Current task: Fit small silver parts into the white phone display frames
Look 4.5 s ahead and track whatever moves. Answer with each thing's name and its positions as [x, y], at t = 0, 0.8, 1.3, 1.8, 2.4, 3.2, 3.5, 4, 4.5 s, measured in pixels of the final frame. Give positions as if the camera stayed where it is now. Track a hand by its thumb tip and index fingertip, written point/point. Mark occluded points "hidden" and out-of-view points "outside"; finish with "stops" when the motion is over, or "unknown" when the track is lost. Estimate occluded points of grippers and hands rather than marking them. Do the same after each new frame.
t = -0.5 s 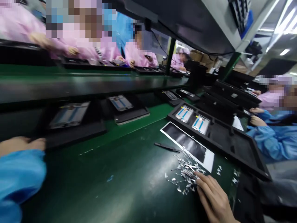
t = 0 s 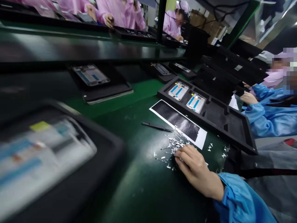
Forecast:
small thin silver part: hidden hidden [170, 152] [175, 158] [186, 171] [134, 200] [109, 214] [124, 200] [124, 200]
right hand: [179, 158]/[174, 160] [181, 147]/[179, 152] [175, 151]/[173, 155] [180, 158]/[179, 164] [190, 171]/[192, 177] [212, 159]/[211, 161] [208, 166]/[203, 159] outside/[134, 219] outside/[129, 220]

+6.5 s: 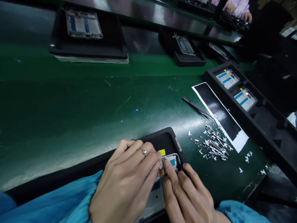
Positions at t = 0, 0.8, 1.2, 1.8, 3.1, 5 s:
black tray with white phone display frame: [88, 31] [88, 31] [88, 31] [88, 31] [88, 31] [12, 21]
left hand: [163, 168]/[158, 174] [156, 162]/[160, 170] [159, 160]/[162, 167] [155, 166]/[163, 165] [143, 154]/[146, 167] outside
right hand: [176, 196]/[165, 184] [176, 195]/[165, 185] [176, 193]/[164, 180] [172, 192]/[161, 181] [166, 186]/[160, 187] unknown

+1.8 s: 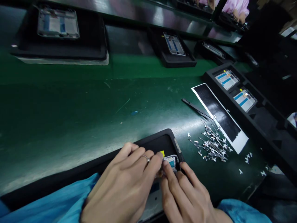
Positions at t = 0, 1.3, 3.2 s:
black tray with white phone display frame: [61, 32] [61, 32] [15, 26]
left hand: [153, 167]/[162, 166] [141, 156]/[145, 169] outside
right hand: [170, 193]/[160, 182] [165, 188]/[159, 188] unknown

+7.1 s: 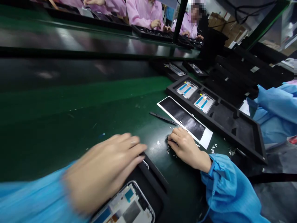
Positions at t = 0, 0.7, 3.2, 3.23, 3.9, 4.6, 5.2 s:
small thin silver part: hidden [171, 141] [92, 191] [93, 193] outside outside [100, 222]
left hand: [141, 153]/[146, 151] [166, 138]/[164, 145] [76, 206]/[71, 202] [80, 206]/[76, 204] outside outside outside
right hand: [169, 140]/[169, 145] [177, 138]/[175, 144] [210, 169]/[203, 162] [202, 176]/[195, 165] [161, 220]/[153, 205] outside outside

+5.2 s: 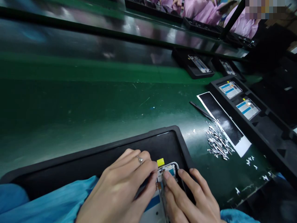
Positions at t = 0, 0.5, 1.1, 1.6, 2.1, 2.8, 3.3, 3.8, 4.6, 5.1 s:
left hand: [154, 166]/[157, 179] [150, 166]/[157, 178] [158, 166]/[157, 170] [153, 163]/[158, 175] [149, 163]/[152, 181] [146, 166]/[155, 179] [146, 170]/[158, 174] unknown
right hand: [174, 201]/[165, 195] [170, 196]/[163, 191] [176, 199]/[165, 195] [173, 200]/[164, 195] [170, 199]/[164, 194] [164, 193]/[162, 191] [172, 196]/[164, 192] [177, 196]/[164, 191] [168, 193]/[162, 191] [163, 193]/[156, 190]

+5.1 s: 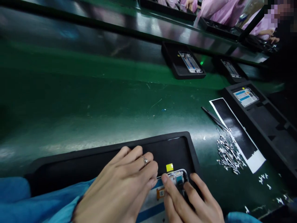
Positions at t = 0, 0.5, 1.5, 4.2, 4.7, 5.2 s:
left hand: [146, 170]/[158, 175] [142, 172]/[153, 183] [148, 176]/[153, 181] unknown
right hand: [173, 202]/[164, 196] [172, 203]/[166, 196] [169, 208]/[161, 205] [239, 158]/[236, 149] [240, 158]/[236, 162] [229, 163]/[221, 168]

